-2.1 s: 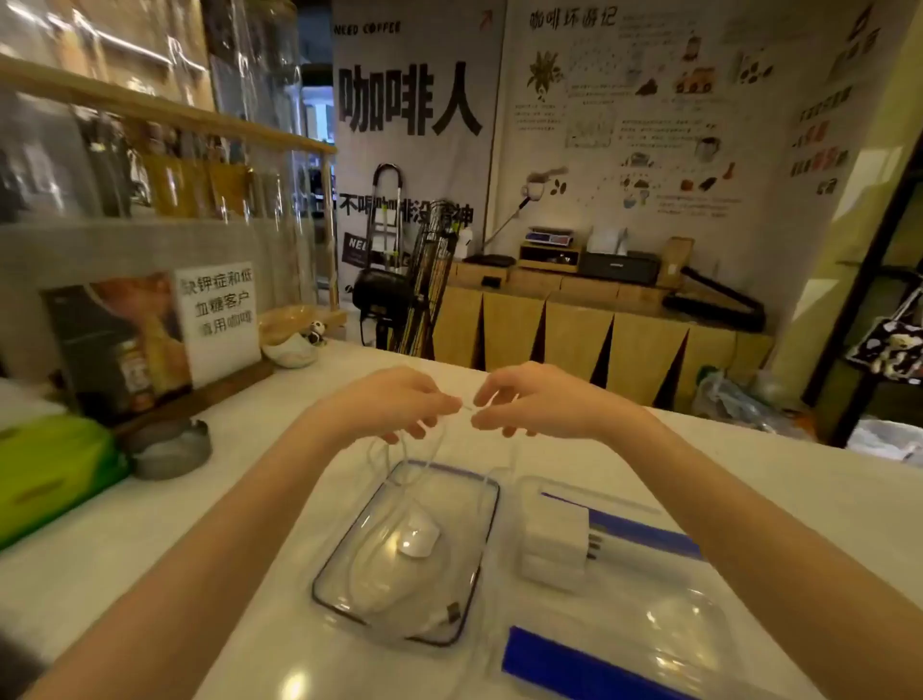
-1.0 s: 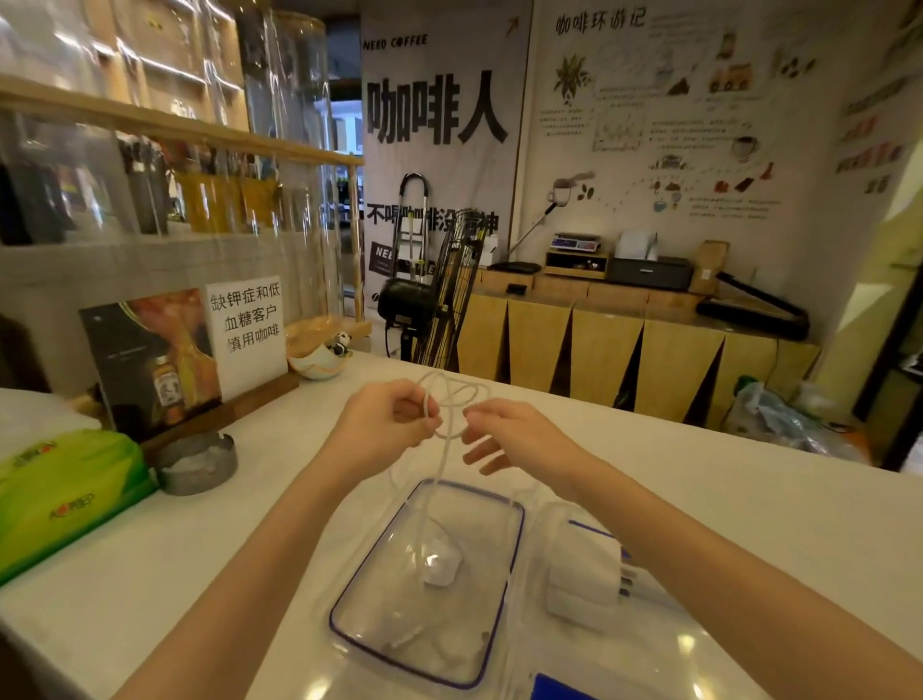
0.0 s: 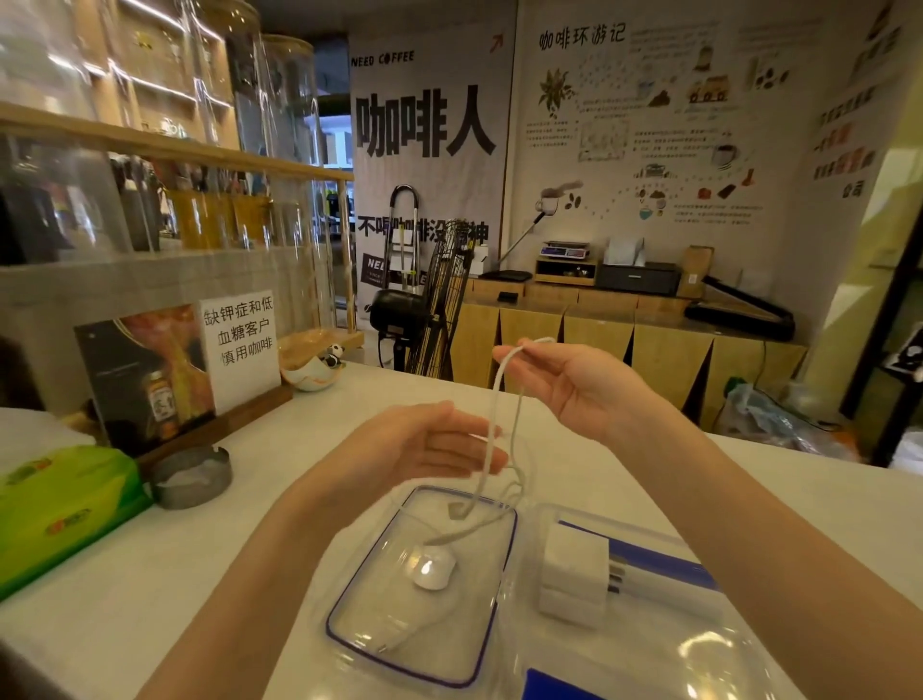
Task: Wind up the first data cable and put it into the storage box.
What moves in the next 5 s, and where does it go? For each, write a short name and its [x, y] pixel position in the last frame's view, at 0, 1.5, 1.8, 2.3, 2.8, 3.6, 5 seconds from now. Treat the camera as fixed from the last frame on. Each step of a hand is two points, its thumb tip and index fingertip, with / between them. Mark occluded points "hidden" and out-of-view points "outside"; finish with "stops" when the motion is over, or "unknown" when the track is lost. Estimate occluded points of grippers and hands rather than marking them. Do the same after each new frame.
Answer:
white USB data cable: [498, 426] [534, 404] [535, 386] [453, 390] [496, 359] [478, 402] [504, 382]
left hand: [461, 407]/[506, 436] [515, 331]/[528, 373] [515, 314]/[553, 354] [461, 269]/[494, 274] [511, 322]/[515, 388] [457, 282]/[496, 287] [438, 279]/[459, 275]
right hand: [520, 344]/[506, 345] [513, 324]/[496, 314] [542, 308]/[529, 300] [444, 416]/[412, 442] [500, 344]/[488, 353] [479, 418]/[454, 437] [480, 419]/[472, 425]

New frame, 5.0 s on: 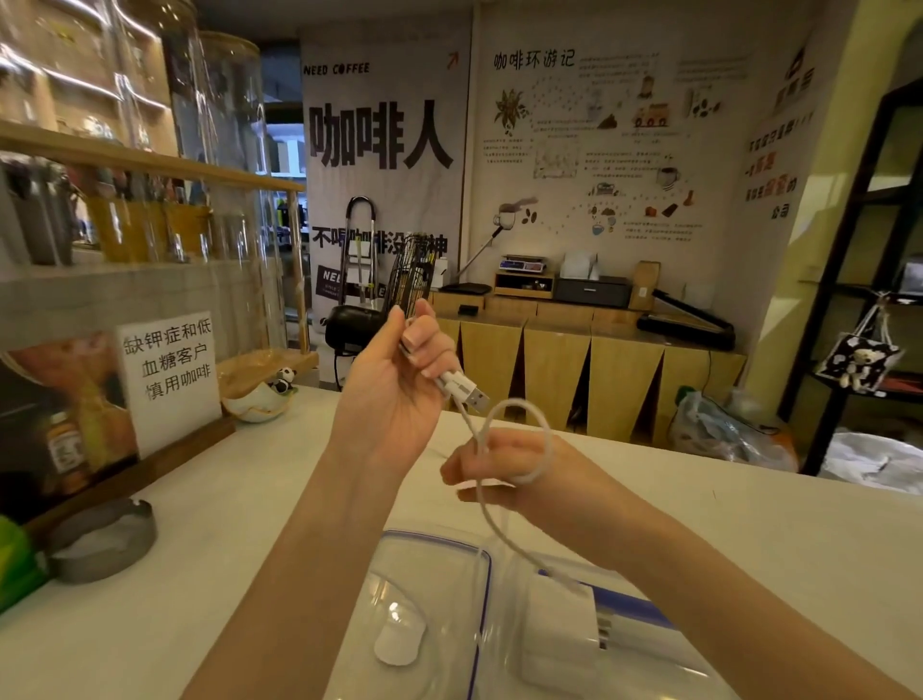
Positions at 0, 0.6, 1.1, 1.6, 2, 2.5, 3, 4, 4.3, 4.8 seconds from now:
white USB data cable: [479, 426] [475, 425] [516, 455] [547, 409] [477, 400] [478, 374] [520, 454] [583, 453] [610, 481] [609, 442]
left hand: [400, 307]/[426, 306] [489, 373]/[506, 397] [542, 411]/[554, 479] [570, 411]/[571, 448] [459, 314]/[488, 306] [509, 370]/[530, 399] [553, 366]/[535, 473] [575, 416]/[560, 453] [599, 439]/[588, 483] [590, 410]/[591, 446]
right hand: [451, 469]/[443, 478] [477, 440]/[454, 482] [583, 310]/[563, 331] [597, 278]/[578, 289] [487, 441]/[479, 469] [482, 444]/[490, 448] [539, 409]/[525, 453] [630, 402]/[653, 451] [601, 432]/[583, 466] [616, 410]/[632, 394]

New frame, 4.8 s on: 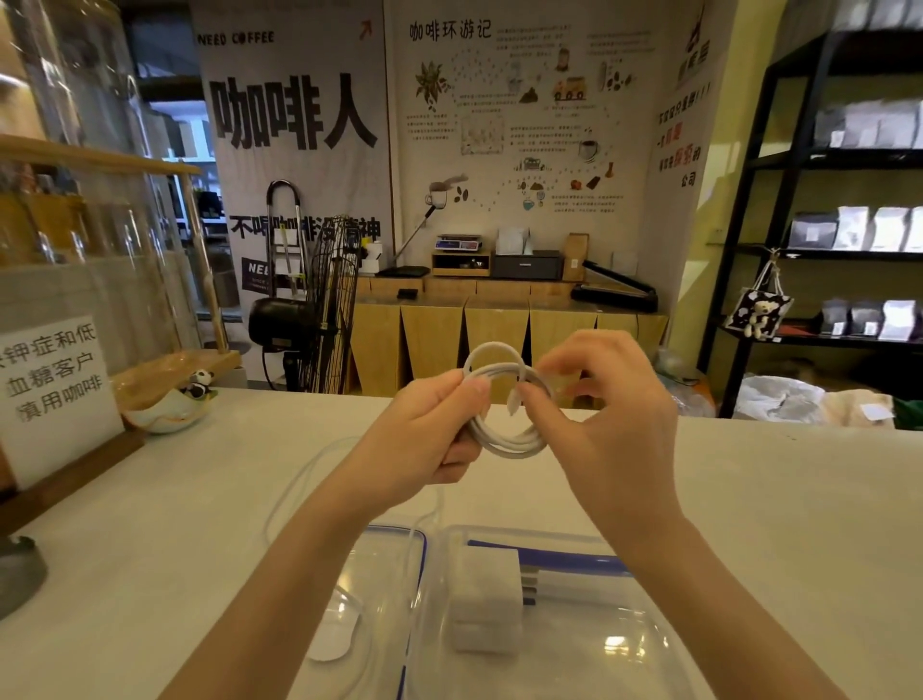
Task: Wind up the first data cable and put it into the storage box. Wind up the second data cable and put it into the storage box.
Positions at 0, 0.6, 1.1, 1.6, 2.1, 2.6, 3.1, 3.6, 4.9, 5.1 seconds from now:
white USB data cable: [508, 408] [504, 407] [500, 408] [587, 508] [638, 610] [628, 647] [613, 637] stops
white USB data cable: [325, 450] [325, 450] [325, 450] [325, 450] [325, 450] [325, 450] [325, 450] [371, 576] [350, 515] [397, 413]
left hand: [491, 379]/[494, 415] [485, 377]/[486, 419] [475, 378]/[472, 427] [564, 483]/[573, 509] [613, 625]/[614, 599] [590, 620]/[593, 628] [596, 588]/[614, 574] [368, 591]/[356, 593] [388, 487]/[417, 491] [428, 399]/[468, 403]
right hand: [516, 376]/[531, 359] [532, 365]/[497, 384] [551, 363]/[574, 429] [618, 532]/[604, 524] [657, 588]/[626, 591] [655, 599]/[633, 600] [621, 578]/[593, 577] [373, 535]/[366, 535] [360, 432]/[361, 442] [399, 360]/[372, 365]

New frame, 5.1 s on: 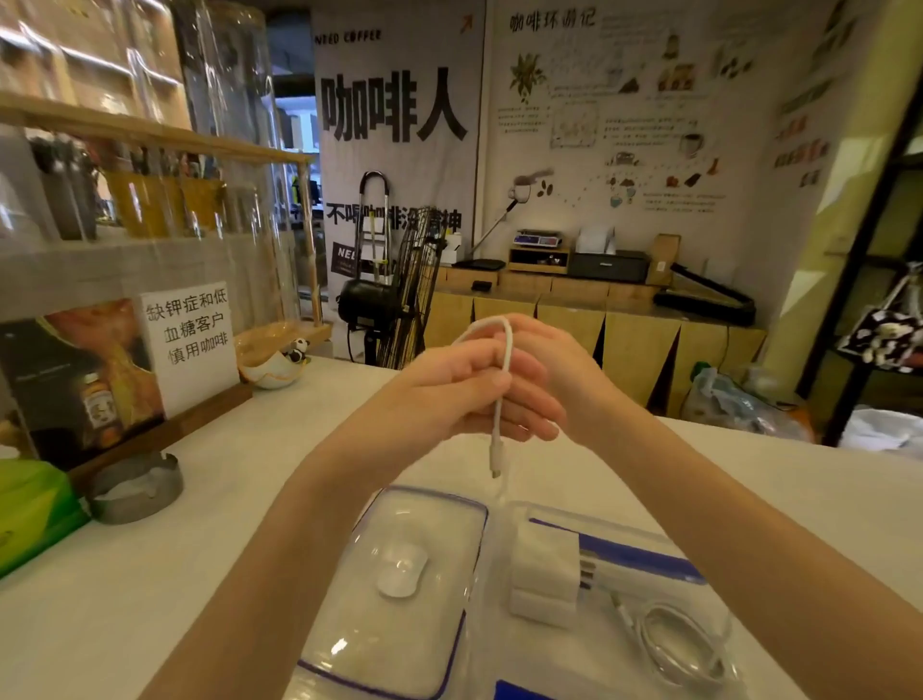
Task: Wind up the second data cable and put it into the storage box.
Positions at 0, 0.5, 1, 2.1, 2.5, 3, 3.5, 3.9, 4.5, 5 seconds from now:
white USB data cable: [502, 368] [512, 346] [449, 375] [535, 421] [534, 439] [445, 425] [496, 387] [489, 382] [461, 402] [481, 414]
left hand: [516, 372]/[551, 380] [532, 318]/[578, 336] [453, 290]/[496, 284] [471, 298]/[528, 355] [472, 279]/[543, 304] [420, 280]/[476, 285] [501, 345]/[511, 392] [516, 325]/[541, 434] [433, 289]/[480, 295] [490, 349]/[505, 391]

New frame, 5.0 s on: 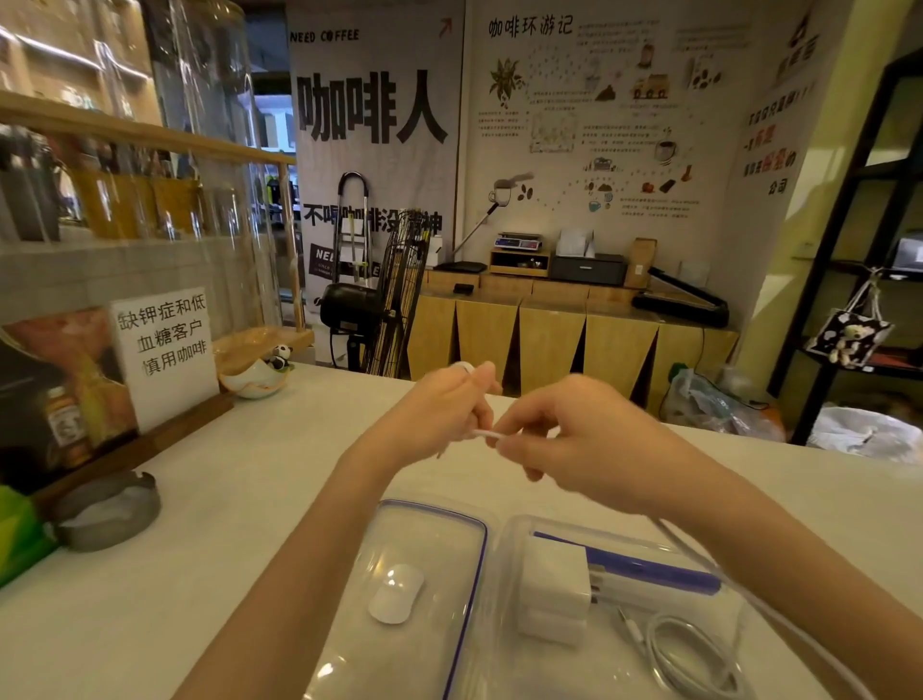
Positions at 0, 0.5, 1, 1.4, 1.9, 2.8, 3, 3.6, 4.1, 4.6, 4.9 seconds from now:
white USB data cable: [487, 430] [491, 408] [492, 401] [462, 373] [465, 413] [520, 387] [490, 365] [478, 399] [535, 429] [543, 451] [568, 438]
left hand: [493, 361]/[509, 404] [524, 361]/[547, 446] [525, 340]/[560, 431] [476, 301]/[516, 340] [471, 331]/[497, 340] [521, 312]/[569, 382] [491, 302]/[523, 316] [507, 360]/[525, 398] [569, 363]/[565, 454] [591, 383]/[566, 446] [619, 427]/[594, 451]
right hand: [481, 432]/[466, 432] [534, 361]/[515, 353] [547, 327]/[526, 322] [490, 398]/[460, 382] [485, 490]/[456, 463] [558, 364]/[542, 381] [521, 418]/[489, 438] [495, 452]/[482, 441] [577, 399]/[554, 396] [575, 415]/[540, 436] [604, 409]/[578, 428]

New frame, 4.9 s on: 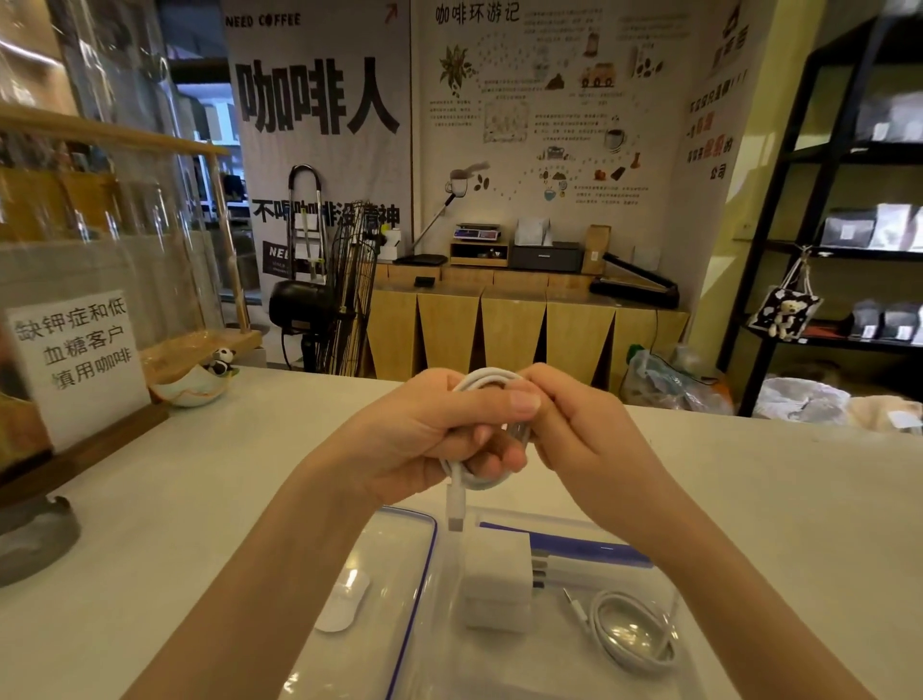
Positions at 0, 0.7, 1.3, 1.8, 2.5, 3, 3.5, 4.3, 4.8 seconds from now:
white USB data cable: [485, 427] [532, 389] [540, 421] [517, 397] [532, 393] [512, 388] [557, 528] [554, 643] [559, 650]
left hand: [531, 412]/[510, 439] [515, 363]/[524, 411] [531, 391]/[523, 439] [505, 368]/[507, 414] [514, 367]/[519, 420] [489, 359]/[493, 410] [547, 487]/[538, 543] [543, 603]/[517, 637] [548, 609]/[516, 622]
right hand: [522, 395]/[499, 416] [554, 350]/[543, 386] [546, 351]/[509, 371] [531, 374]/[534, 360] [544, 346]/[516, 390] [549, 371]/[563, 437] [571, 517]/[562, 524] [559, 625]/[558, 602] [561, 639]/[550, 600]

